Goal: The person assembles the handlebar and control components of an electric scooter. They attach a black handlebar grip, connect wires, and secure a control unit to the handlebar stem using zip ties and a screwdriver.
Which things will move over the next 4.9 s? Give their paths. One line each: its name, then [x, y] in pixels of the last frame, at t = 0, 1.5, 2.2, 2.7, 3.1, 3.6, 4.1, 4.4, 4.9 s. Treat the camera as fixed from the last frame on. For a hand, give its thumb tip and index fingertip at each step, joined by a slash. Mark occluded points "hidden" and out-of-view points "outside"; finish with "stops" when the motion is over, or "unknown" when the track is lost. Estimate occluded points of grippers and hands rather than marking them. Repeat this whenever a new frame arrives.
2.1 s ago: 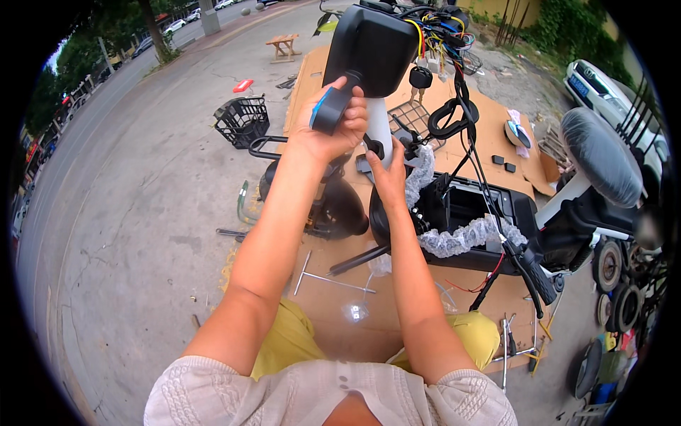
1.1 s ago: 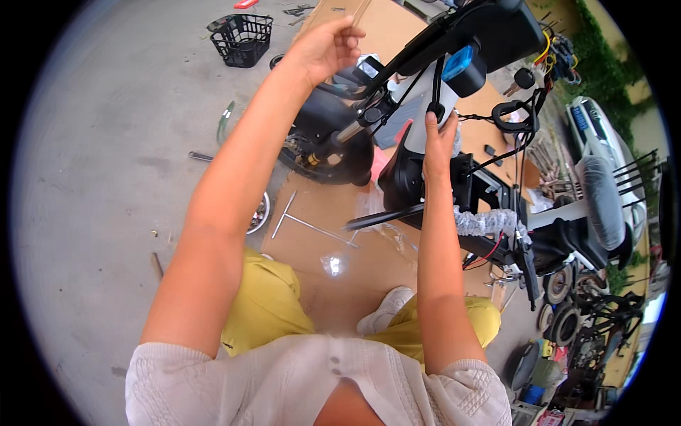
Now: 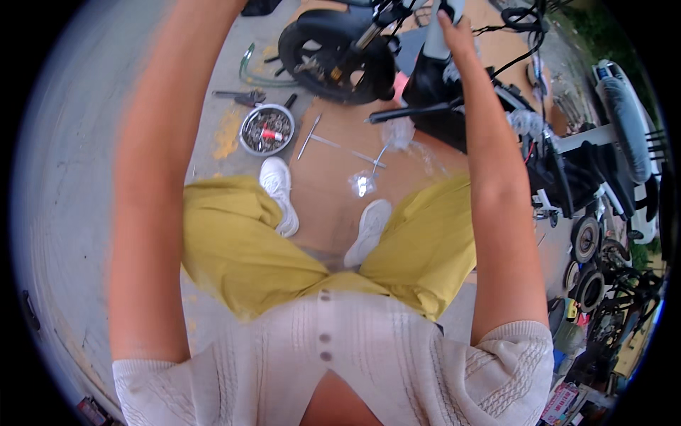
right hand: [422, 6]/[437, 5] [462, 50]/[467, 51] [483, 49]/[480, 55] outside outside outside outside outside outside

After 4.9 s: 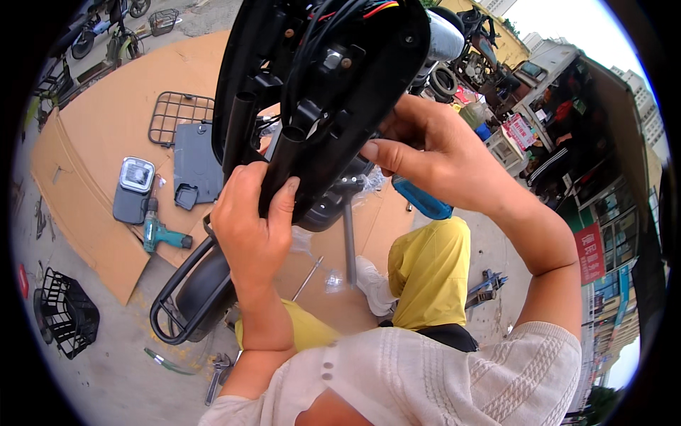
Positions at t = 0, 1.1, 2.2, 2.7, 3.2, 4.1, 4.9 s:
black turn signal with blue lens: [421, 198] [434, 192] [428, 197] [434, 188] [417, 193] [396, 198] [406, 194]
right hand: [365, 151]/[360, 124] [377, 145]/[378, 162] [368, 135]/[356, 142] [366, 130]/[356, 145] [368, 132]/[362, 144] [378, 146]/[376, 126] [383, 129]/[378, 148]

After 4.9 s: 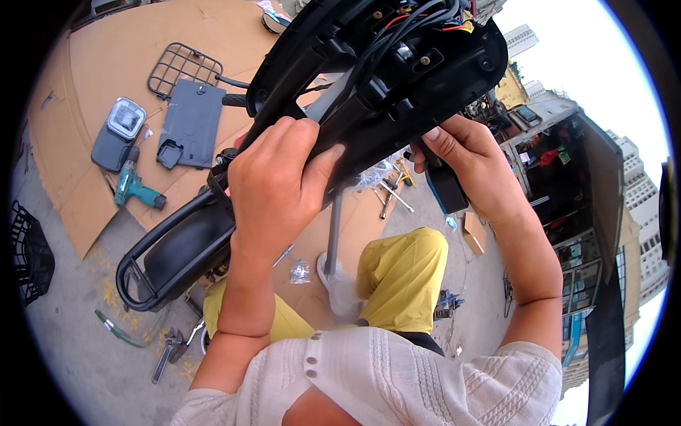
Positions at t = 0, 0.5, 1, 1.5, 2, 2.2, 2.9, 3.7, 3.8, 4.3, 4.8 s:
black turn signal with blue lens: [445, 184] [448, 189] [445, 190] [453, 185] [459, 182] [457, 183] [445, 195] [460, 185] [451, 187] [454, 186] [441, 191]
right hand: [427, 126]/[412, 143] [424, 138]/[410, 138] [417, 141]/[413, 144] [438, 120]/[410, 133] [439, 115]/[414, 137] [433, 117]/[412, 138] [431, 132]/[408, 150] [429, 128]/[402, 145] [424, 131]/[399, 142] [425, 131]/[404, 143] [419, 139]/[413, 153]

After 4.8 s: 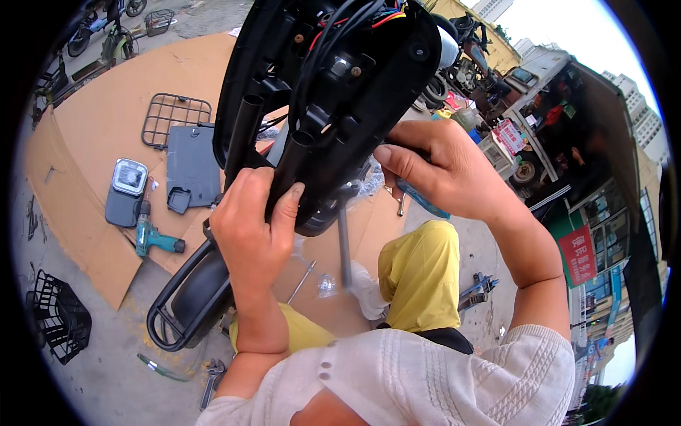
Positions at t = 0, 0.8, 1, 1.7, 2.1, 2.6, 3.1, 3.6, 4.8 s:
black turn signal with blue lens: [422, 200] [426, 196] [424, 201] [424, 203] [420, 200] [428, 196] [422, 204] [444, 205] [423, 197]
right hand: [386, 153]/[387, 166] [377, 141]/[375, 162] [389, 122]/[371, 150] [379, 150]/[381, 171] [380, 147]/[379, 161] [381, 130]/[368, 159] [389, 145]/[368, 166] [413, 158]/[389, 178] [383, 141]/[370, 162]

